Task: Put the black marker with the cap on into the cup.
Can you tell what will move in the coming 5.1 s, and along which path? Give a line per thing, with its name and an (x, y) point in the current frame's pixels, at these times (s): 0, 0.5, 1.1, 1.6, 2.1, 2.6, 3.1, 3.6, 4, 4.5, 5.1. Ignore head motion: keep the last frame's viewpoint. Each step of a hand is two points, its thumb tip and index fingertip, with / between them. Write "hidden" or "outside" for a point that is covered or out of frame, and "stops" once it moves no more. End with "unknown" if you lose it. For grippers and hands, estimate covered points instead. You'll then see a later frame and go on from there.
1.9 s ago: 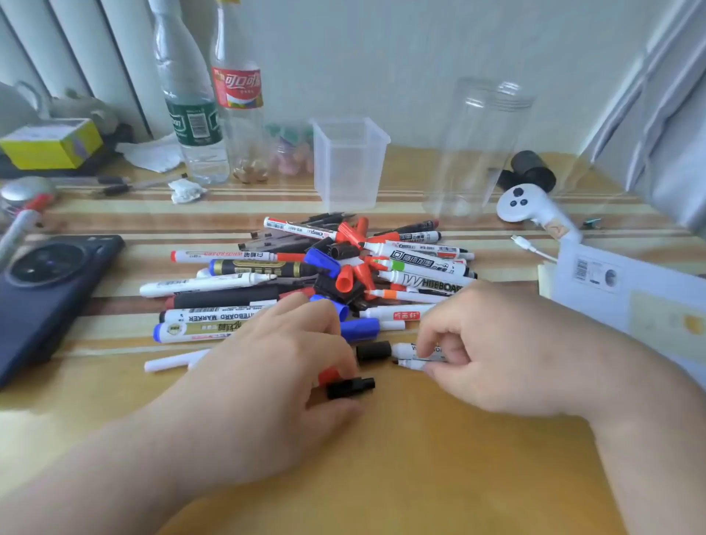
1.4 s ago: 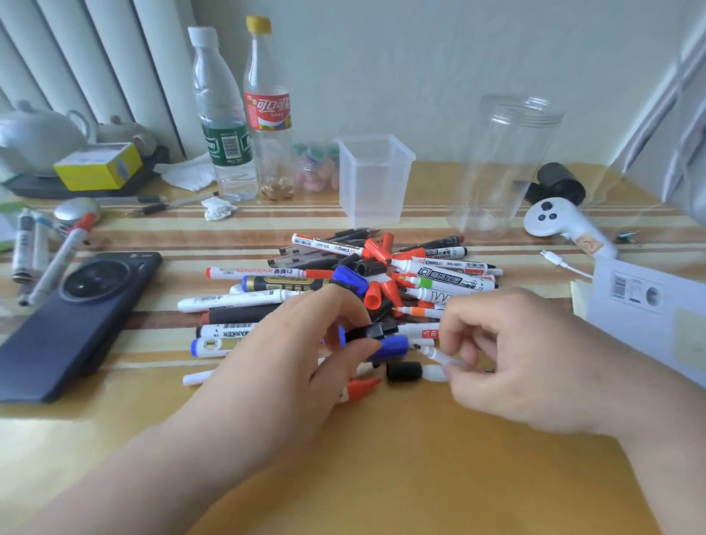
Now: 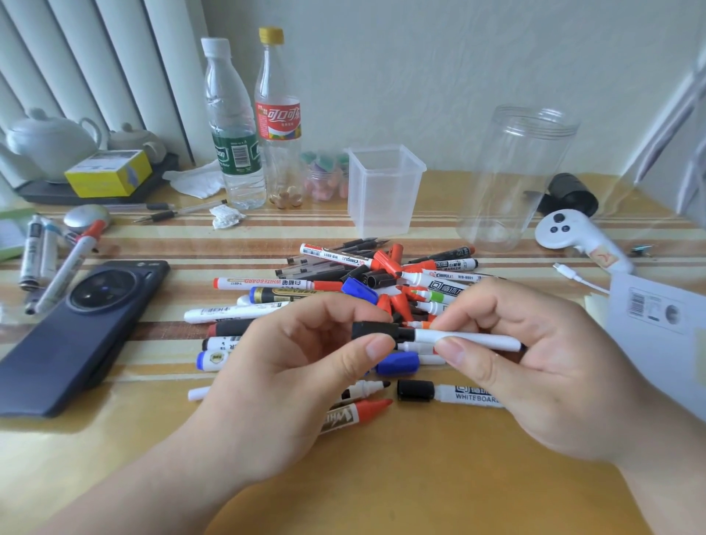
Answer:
thin white marker with black tip: (463, 340) (457, 355) (424, 311) (536, 109) (540, 117) (483, 215) stops
slim black marker cap: (381, 331) (346, 338) (418, 255) (588, 43) (581, 61) (548, 137) (518, 208) stops
white whiteboard marker with black tip: (470, 395) (470, 395) (470, 395) (470, 395) (470, 395) (470, 395) (470, 395) (469, 389) (497, 291) (455, 325) (405, 341)
black marker cap: (416, 389) (416, 389) (416, 389) (416, 389) (416, 389) (416, 389) (416, 389) (410, 378) (353, 302) (347, 301) (344, 309)
left hand: (390, 348)/(391, 332) (400, 349)/(396, 343) (399, 335)/(393, 265) (417, 360)/(431, 348) (408, 362)/(413, 357) (390, 354)/(391, 352) (381, 408)/(365, 395) (411, 380)/(408, 385) (351, 311)/(379, 287) (354, 311)/(355, 304) (391, 335)/(387, 323)
right hand: (446, 347)/(437, 343) (414, 349)/(415, 351) (424, 299)/(431, 253) (581, 63)/(604, 10) (578, 69)/(587, 34) (496, 169)/(486, 166) (441, 417)/(443, 382) (447, 397)/(454, 385) (474, 281)/(467, 302) (466, 329)/(431, 317) (407, 355)/(404, 350)

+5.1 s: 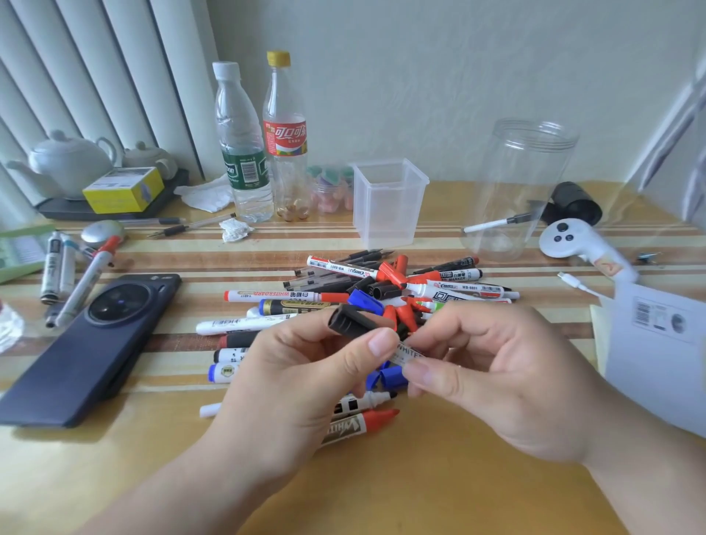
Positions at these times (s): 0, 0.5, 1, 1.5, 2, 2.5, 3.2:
white whiteboard marker with black tip: (408, 355) (384, 369) (372, 352) (376, 360) (384, 321) (558, 92) (486, 214)
black marker cap: (351, 323) (407, 346) (422, 336) (419, 349) (426, 303) (649, 56) (504, 200)
left hand: (395, 349)/(392, 336) (415, 368)/(392, 394) (392, 369)/(415, 342) (396, 376)/(406, 342) (398, 330)/(404, 291) (380, 326)/(390, 312) (363, 452)/(335, 419)
right hand: (412, 367)/(408, 362) (426, 328)/(410, 299) (437, 338)/(419, 327) (435, 348)/(421, 340) (430, 308)/(420, 303) (637, 61)/(648, 55) (421, 311)/(429, 311)

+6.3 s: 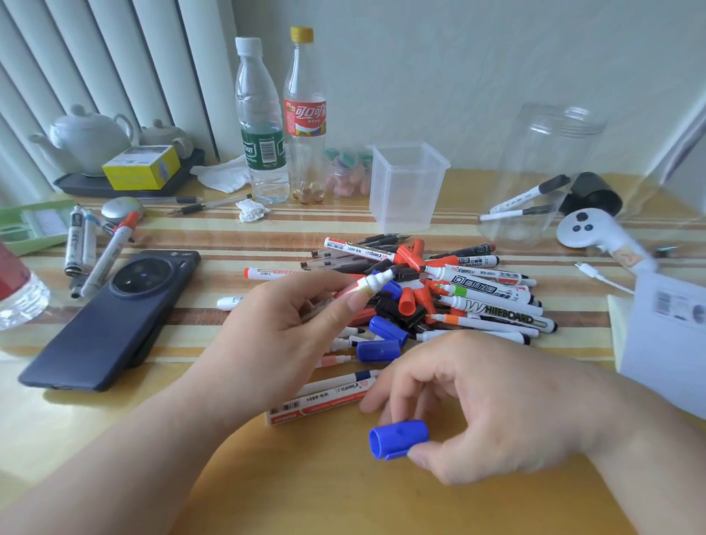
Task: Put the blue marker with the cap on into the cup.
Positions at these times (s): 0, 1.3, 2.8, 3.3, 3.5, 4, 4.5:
white marker with blue end: hidden (355, 329) (363, 321) (542, 152) (625, 84) (511, 198) (511, 198)
blue marker cap: hidden (427, 318) (449, 305) (632, 114) outside (535, 160) (535, 160)

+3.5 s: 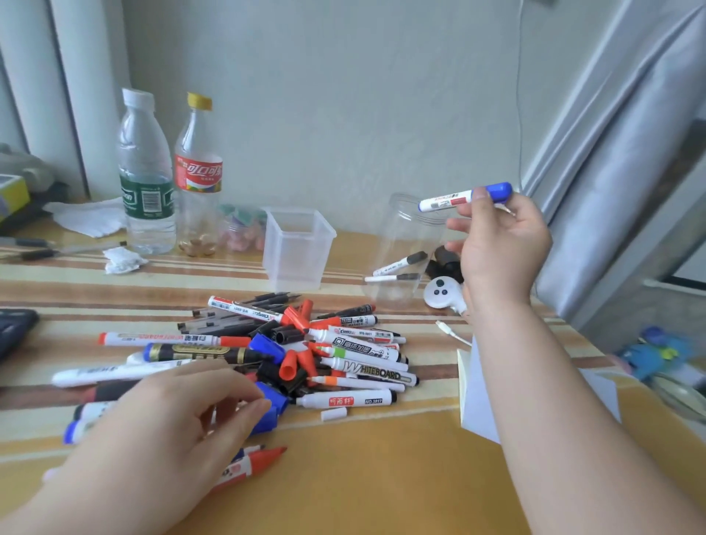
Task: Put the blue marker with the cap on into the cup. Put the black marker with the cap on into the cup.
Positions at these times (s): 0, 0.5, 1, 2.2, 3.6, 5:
white marker with blue end: (446, 202) (379, 272) stops
blue marker cap: (493, 193) (401, 240) stops
white marker with red label and black end: (345, 399) (345, 399) (345, 399) (357, 339) (303, 381) (308, 352)
left hand: (253, 423)/(259, 420) (251, 421)/(251, 425) (236, 380)/(241, 396) outside (218, 366)/(225, 365) (240, 346)/(248, 363)
right hand: (479, 191)/(476, 195) (438, 212)/(443, 204) (305, 380)/(297, 383) (360, 332)/(343, 330) (294, 387)/(297, 384) (277, 359)/(284, 369)

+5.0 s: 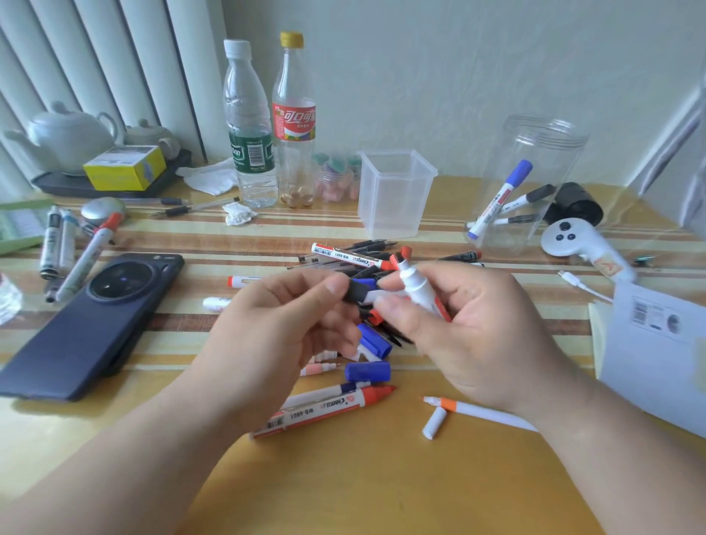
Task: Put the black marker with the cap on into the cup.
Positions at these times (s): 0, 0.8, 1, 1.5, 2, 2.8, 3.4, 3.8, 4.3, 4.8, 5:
white marker with red label and black end: (422, 290) (400, 310) (429, 321) (399, 361) (422, 358) (431, 340) (394, 322) (405, 346) (432, 300) (534, 228) (512, 242)
black marker cap: (359, 291) (359, 293) (363, 302) (323, 359) (352, 363) (332, 306) (318, 268) (336, 280) (450, 221) (573, 138) (551, 165)
left hand: (351, 283)/(358, 299) (347, 289)/(363, 302) (354, 308)/(364, 309) (331, 275)/(344, 336) (362, 297)/(357, 334) (393, 300)/(375, 301) (341, 281)/(354, 289) (369, 304)/(363, 318) (393, 312)/(375, 307) (315, 277)/(320, 278) (314, 281)/(319, 280)
right hand: (389, 296)/(394, 309) (411, 318)/(382, 309) (405, 337)/(388, 311) unknown

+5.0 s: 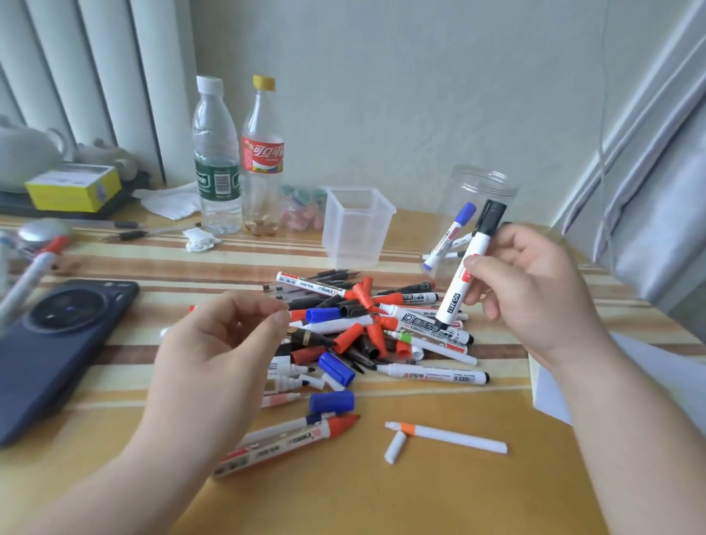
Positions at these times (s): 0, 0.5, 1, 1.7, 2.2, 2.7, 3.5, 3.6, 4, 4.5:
white marker with red label and black end: (461, 278) (517, 221) (519, 156) (448, 253) stops
black marker cap: (490, 216) (557, 159) (567, 115) (461, 218) stops
white marker with bold WHITEBOARD lettering: (432, 374) (432, 374) (432, 374) (408, 370) (438, 330) (388, 334) (389, 336) (389, 335) (394, 352) (404, 356)
black marker cap: hidden hidden hidden hidden (370, 349) (368, 347) (320, 309) (323, 311) (339, 324) (346, 343)
left hand: (283, 312)/(289, 312) (335, 349)/(329, 339) (357, 384)/(363, 383) (343, 373)/(352, 377) (328, 355)/(338, 360) (324, 353)/(334, 359) (309, 310)/(324, 327) (311, 312)/(326, 327) (327, 326)/(346, 327) (337, 347)/(339, 349)
right hand: (467, 259)/(472, 258) (531, 186)/(537, 199) (540, 139)/(541, 142) (424, 360)/(421, 352) (428, 340)/(427, 346) (369, 347)/(394, 354) (385, 349)/(350, 307) (394, 345)/(351, 301) (390, 347)/(392, 371) (387, 371)/(353, 325)

